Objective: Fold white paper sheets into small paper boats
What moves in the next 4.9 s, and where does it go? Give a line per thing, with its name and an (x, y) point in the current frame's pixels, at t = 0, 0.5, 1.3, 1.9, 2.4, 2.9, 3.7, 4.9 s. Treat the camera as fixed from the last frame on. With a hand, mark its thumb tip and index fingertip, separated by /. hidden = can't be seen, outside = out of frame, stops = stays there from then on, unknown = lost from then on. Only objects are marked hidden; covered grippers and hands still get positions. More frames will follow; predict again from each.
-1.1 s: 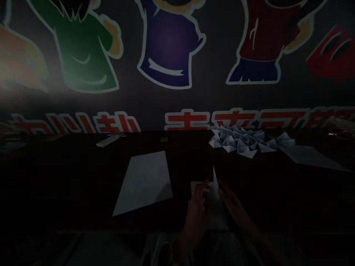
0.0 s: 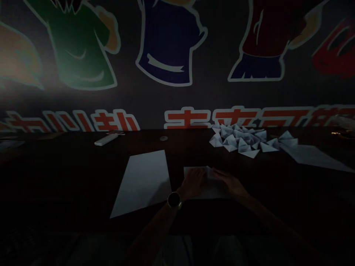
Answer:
left hand: (208, 185)/(208, 174) (208, 185)/(207, 172) (210, 186)/(209, 173) (210, 186)/(209, 173) (209, 186)/(209, 173) (209, 186)/(210, 173) (209, 180)/(206, 173) (208, 242)/(208, 210)
right hand: (221, 180)/(211, 172) (222, 185)/(212, 178) (221, 188)/(212, 180) (221, 188)/(212, 181) (217, 183)/(209, 173) (217, 179)/(209, 174) (235, 206)/(228, 197) (215, 188)/(216, 192)

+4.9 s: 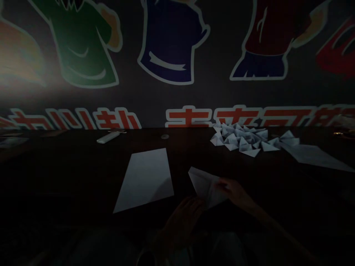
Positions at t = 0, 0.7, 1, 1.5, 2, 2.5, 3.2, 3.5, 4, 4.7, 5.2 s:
left hand: (208, 237)/(208, 207) (209, 244)/(208, 205) (212, 248)/(211, 206) (209, 240)/(211, 206) (204, 236)/(210, 206) (215, 240)/(213, 205) (209, 243)/(210, 212) (207, 199)/(198, 186) (204, 181)/(208, 171) (211, 187)/(213, 175) (211, 187)/(214, 177)
right hand: (215, 185)/(216, 190) (210, 183)/(214, 187) (211, 183)/(214, 186) (215, 180)/(216, 183) (215, 232)/(212, 207) (231, 219)/(232, 195) (233, 216)/(232, 196) (226, 232)/(222, 210) (227, 189)/(215, 175) (223, 193)/(212, 183) (220, 193)/(212, 182)

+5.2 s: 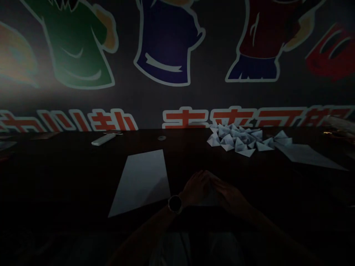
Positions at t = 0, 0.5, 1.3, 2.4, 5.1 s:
folded white paper sheet: (210, 194) (211, 193) (214, 192) (214, 191) (203, 170)
right hand: (218, 193)/(210, 183) (217, 183)/(209, 174) (225, 211)/(217, 192) (224, 212)/(217, 191) (216, 180)/(211, 175)

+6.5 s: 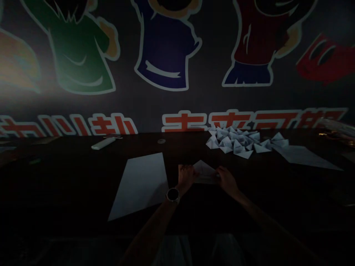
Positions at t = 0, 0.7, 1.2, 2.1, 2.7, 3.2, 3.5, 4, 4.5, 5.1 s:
left hand: (199, 173)/(195, 175) (198, 174)/(195, 173) (184, 169)/(185, 167) (209, 190)/(208, 176) (209, 190)/(208, 176) (208, 189)/(208, 176) (208, 189)/(208, 176) (203, 189)/(204, 177) (189, 180)/(187, 177) (198, 177)/(199, 178)
right hand: (216, 175)/(214, 176) (216, 175)/(216, 174) (215, 175)/(215, 174) (219, 174)/(223, 177) (220, 174)/(217, 166) (214, 194)/(213, 178) (217, 191)/(221, 175) (212, 189)/(208, 176) (211, 189)/(207, 176) (209, 178)/(207, 176)

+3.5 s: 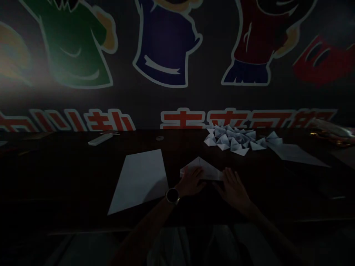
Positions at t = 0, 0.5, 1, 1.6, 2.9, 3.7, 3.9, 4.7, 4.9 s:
left hand: (206, 183)/(206, 171) (200, 184)/(202, 173) (187, 175)/(185, 173) (196, 172)/(197, 173) (192, 166)/(193, 156) (193, 178)/(189, 166) (193, 179)/(191, 167) (190, 176)/(187, 169) (189, 175)/(189, 173)
right hand: (214, 185)/(218, 171) (209, 184)/(206, 171) (208, 183)/(205, 171) (206, 174)/(205, 171) (216, 165)/(217, 165) (212, 165)/(210, 161) (196, 175)/(194, 165) (211, 182)/(215, 167) (210, 184)/(211, 167)

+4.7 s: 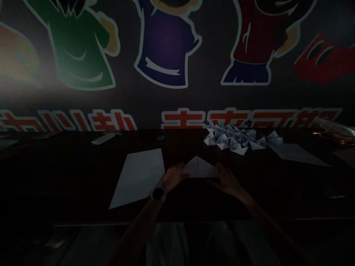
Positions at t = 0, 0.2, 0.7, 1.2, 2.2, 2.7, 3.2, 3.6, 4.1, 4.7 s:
folded white paper sheet: (197, 168) (198, 168) (206, 197) (211, 168) (201, 164) (199, 165) (200, 165) stops
left hand: (189, 174)/(187, 168) (188, 174)/(188, 172) (195, 227)/(197, 207) (198, 164)/(198, 151) (199, 176)/(200, 168) (199, 174)/(198, 172) (202, 180)/(199, 168) (199, 175)/(200, 169) (198, 172)/(199, 166) (196, 169)/(198, 170)
right hand: (210, 181)/(215, 166) (209, 183)/(210, 166) (219, 220)/(217, 192) (209, 176)/(209, 183) (210, 173)/(206, 170) (207, 173)/(204, 170) (209, 174)/(205, 169) (209, 172)/(206, 167) (211, 175)/(208, 166) (213, 168)/(212, 170)

